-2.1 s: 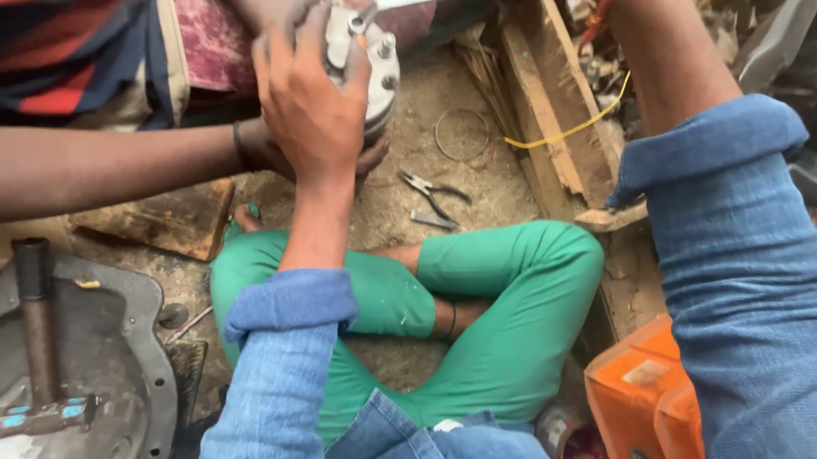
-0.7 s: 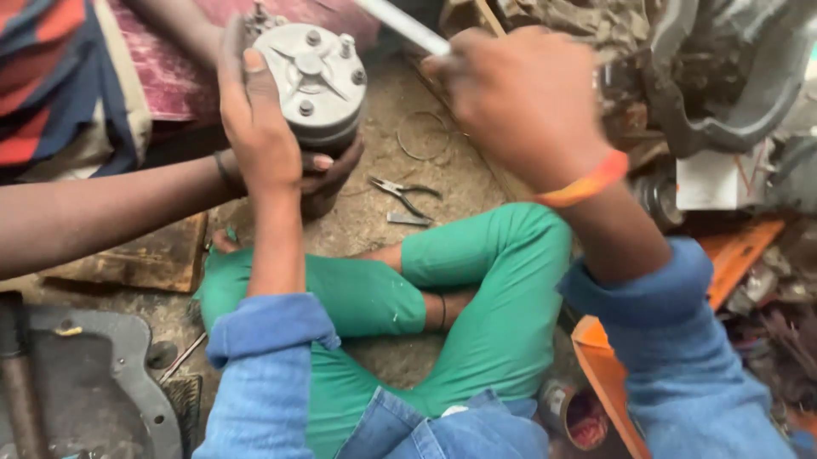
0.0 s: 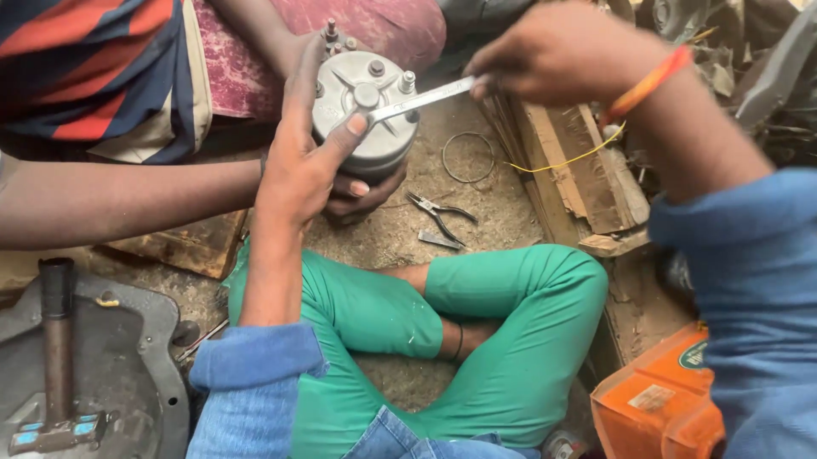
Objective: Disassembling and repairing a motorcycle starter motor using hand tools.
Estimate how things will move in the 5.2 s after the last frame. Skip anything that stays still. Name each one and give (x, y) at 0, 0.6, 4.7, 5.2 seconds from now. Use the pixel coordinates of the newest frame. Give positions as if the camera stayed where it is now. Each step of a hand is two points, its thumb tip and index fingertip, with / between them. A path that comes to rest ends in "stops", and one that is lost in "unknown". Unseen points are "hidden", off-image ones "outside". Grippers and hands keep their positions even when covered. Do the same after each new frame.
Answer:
silver offset ring spanner: (431, 96) (414, 106) hidden hidden
grey cylindrical starter motor: (364, 112) (351, 108) (386, 103) (388, 106)
left hand: (365, 121)/(319, 43) (315, 94)/(295, 47) (418, 118)/(364, 74) (421, 119)/(366, 81)
right hand: (489, 90)/(479, 81) (470, 116)/(470, 119) unknown

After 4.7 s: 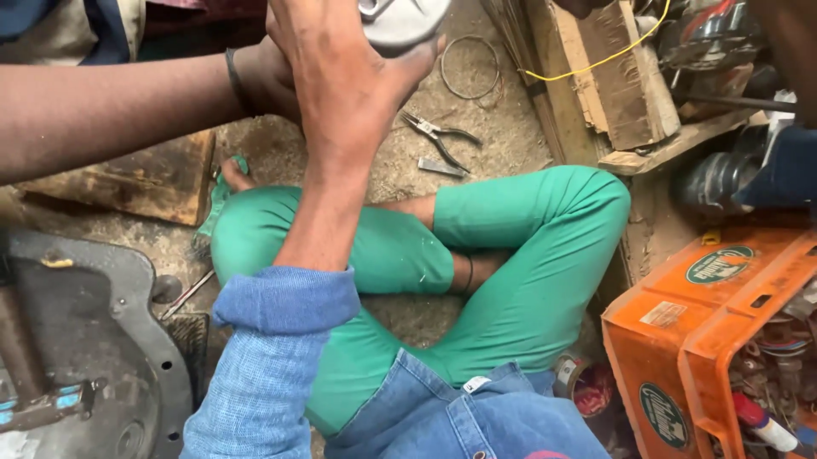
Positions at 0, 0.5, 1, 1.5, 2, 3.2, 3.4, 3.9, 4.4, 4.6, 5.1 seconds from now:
silver offset ring spanner: hidden hidden outside outside (433, 104) (418, 121) (424, 119) (424, 119) (424, 119) (424, 119) (414, 117)
grey cylindrical starter motor: (398, 23) (402, 26) (406, 7) outside stops
small flat metal chisel: (442, 167) (442, 167) (442, 167) (442, 167) (442, 167) (442, 167) (442, 167) (437, 160) (445, 140) (430, 138) (411, 170)
left hand: (438, 45)/outside (444, 45)/outside (451, 38)/outside (292, 119)/outside (151, 440)/(125, 419) (245, 196)/(207, 180) (199, 127)/(219, 104) (322, 177)/(273, 132) (331, 176)/(292, 136) (318, 171)/(291, 142) (325, 168)/(285, 131)

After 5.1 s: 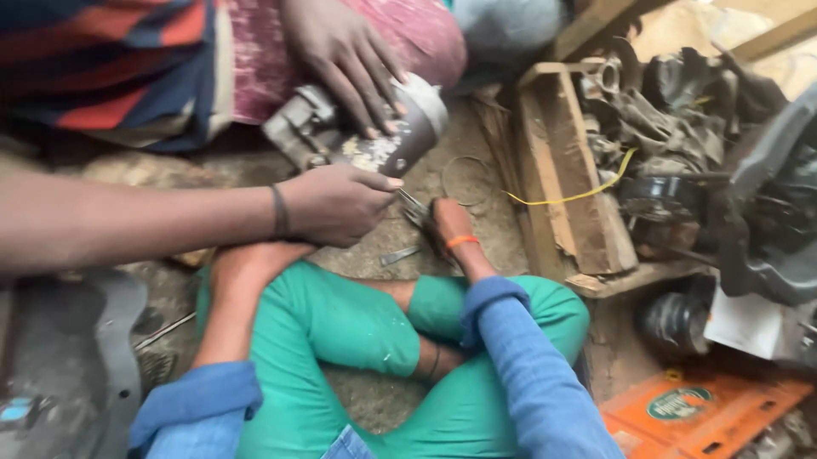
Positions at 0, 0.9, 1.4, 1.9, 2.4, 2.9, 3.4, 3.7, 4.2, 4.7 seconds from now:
silver offset ring spanner: (416, 204) (362, 202) (361, 187) (365, 177) (370, 148) hidden hidden hidden hidden (355, 194)
grey cylindrical starter motor: (366, 130) (363, 140) (359, 138) (357, 141) (352, 157) (360, 169) (355, 173) (421, 136) (416, 127) (364, 145)
left hand: (325, 246)/(298, 207) (311, 169)/(312, 141) (302, 134)/(297, 114) (301, 128)/(292, 118) (301, 134)/(293, 118) (295, 125)/(294, 101) (303, 138)/(296, 113) (338, 140)/(321, 122) (325, 141)/(318, 123) (329, 142)/(316, 113)
right hand: (429, 214)/(434, 213) (402, 220)/(387, 210) (396, 196)/(376, 193) (398, 187)/(363, 164) (402, 115)/(362, 132) unknown

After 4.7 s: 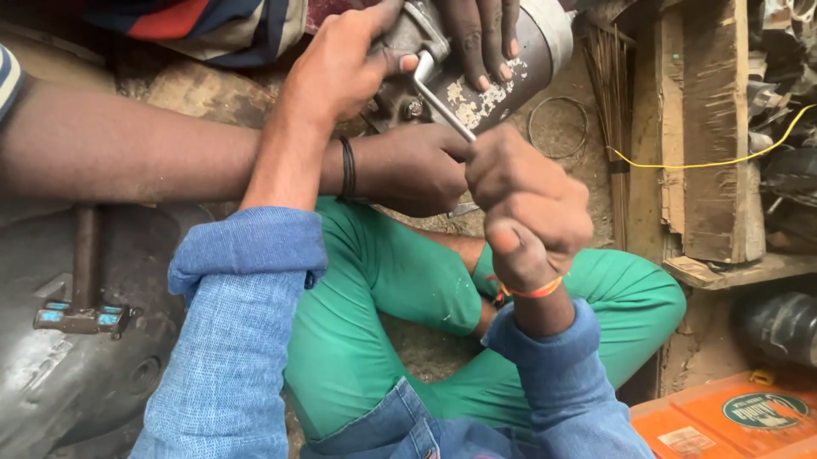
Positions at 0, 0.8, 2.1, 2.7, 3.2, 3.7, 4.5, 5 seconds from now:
silver offset ring spanner: (457, 124) (455, 136) (494, 85) hidden hidden hidden (526, 118) (521, 133)
grey cylindrical starter motor: (460, 64) (465, 68) (469, 91) (455, 95) (445, 97) (446, 79) (447, 53) (441, 60)
left hand: (417, 57)/(405, 15) (401, 59)/outside (482, 95)/(444, 50) (440, 97)/(417, 35) (426, 93)/(423, 43) (443, 79)/(416, 7) (436, 81)/(408, 16) (438, 77)/(411, 26)
right hand: (495, 236)/(496, 225) (478, 244)/(484, 253) outside (326, 172)/(408, 164) unknown

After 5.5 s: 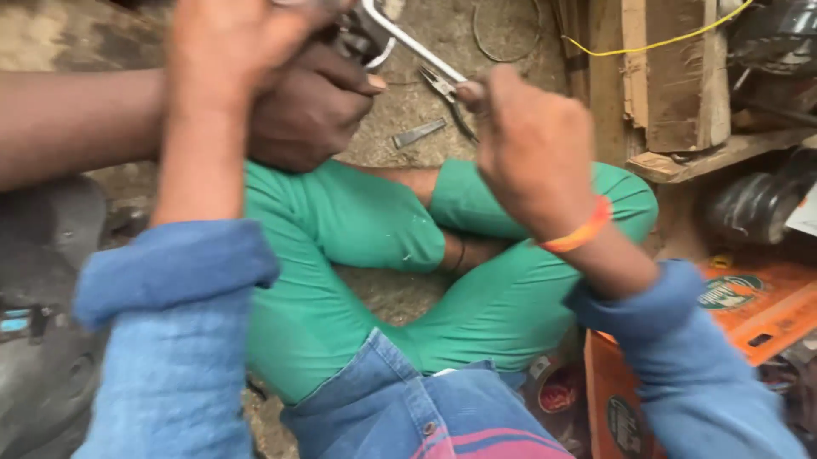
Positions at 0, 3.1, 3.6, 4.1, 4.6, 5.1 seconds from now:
silver offset ring spanner: (431, 59) (475, 92) (485, 105) (478, 108) (467, 119) (439, 112)
grey cylindrical starter motor: (355, 28) outside outside outside (425, 4) outside
left hand: (349, 5)/outside (276, 43)/(299, 75) (351, 31)/outside (381, 35)/outside (415, 49)/outside (414, 40)/outside
right hand: (470, 89)/(487, 97) (498, 188)/(506, 134) (548, 164)/(555, 133) (530, 166)/(540, 154) (503, 166)/(508, 145) (453, 130)/(457, 123)

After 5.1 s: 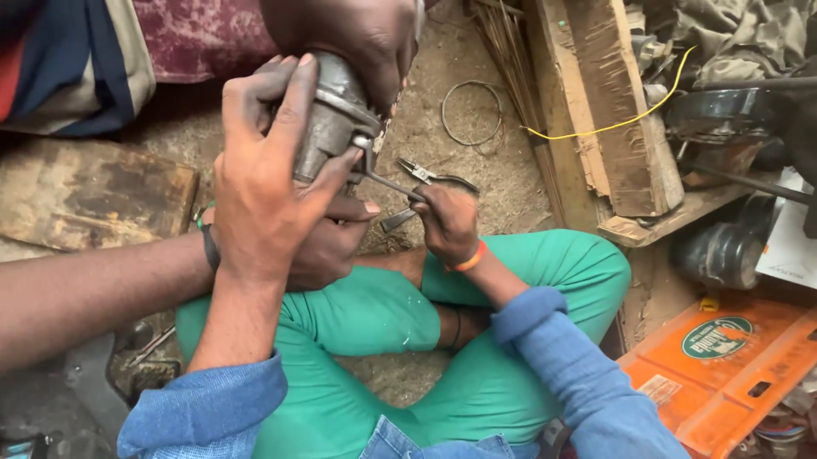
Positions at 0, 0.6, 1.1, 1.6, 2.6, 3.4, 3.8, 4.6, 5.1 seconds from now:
silver offset ring spanner: (396, 187) (375, 182) (433, 224) (431, 224) (402, 175) (431, 193) (440, 193) (402, 197) hidden
grey cylindrical starter motor: (338, 117) (338, 131) (351, 142) (346, 133) (333, 103) (361, 126) (359, 121) (351, 119) (351, 150)
left hand: (352, 152)/(306, 66) (356, 176)/(295, 82) (364, 182)/(304, 87) (356, 167)/(298, 85) (354, 151)/(293, 60) (373, 166)/(310, 77) (366, 156)/(309, 72) (296, 121)/(281, 73) (285, 111)/(280, 100)
right hand: (413, 201)/(414, 194) (394, 199)/(401, 204) (492, 261)/(466, 223) (494, 266)/(495, 249) (426, 189)/(424, 185) (486, 219)/(467, 186) (511, 227)/(485, 196) (522, 226)/(478, 200) (129, 117)/(120, 96)

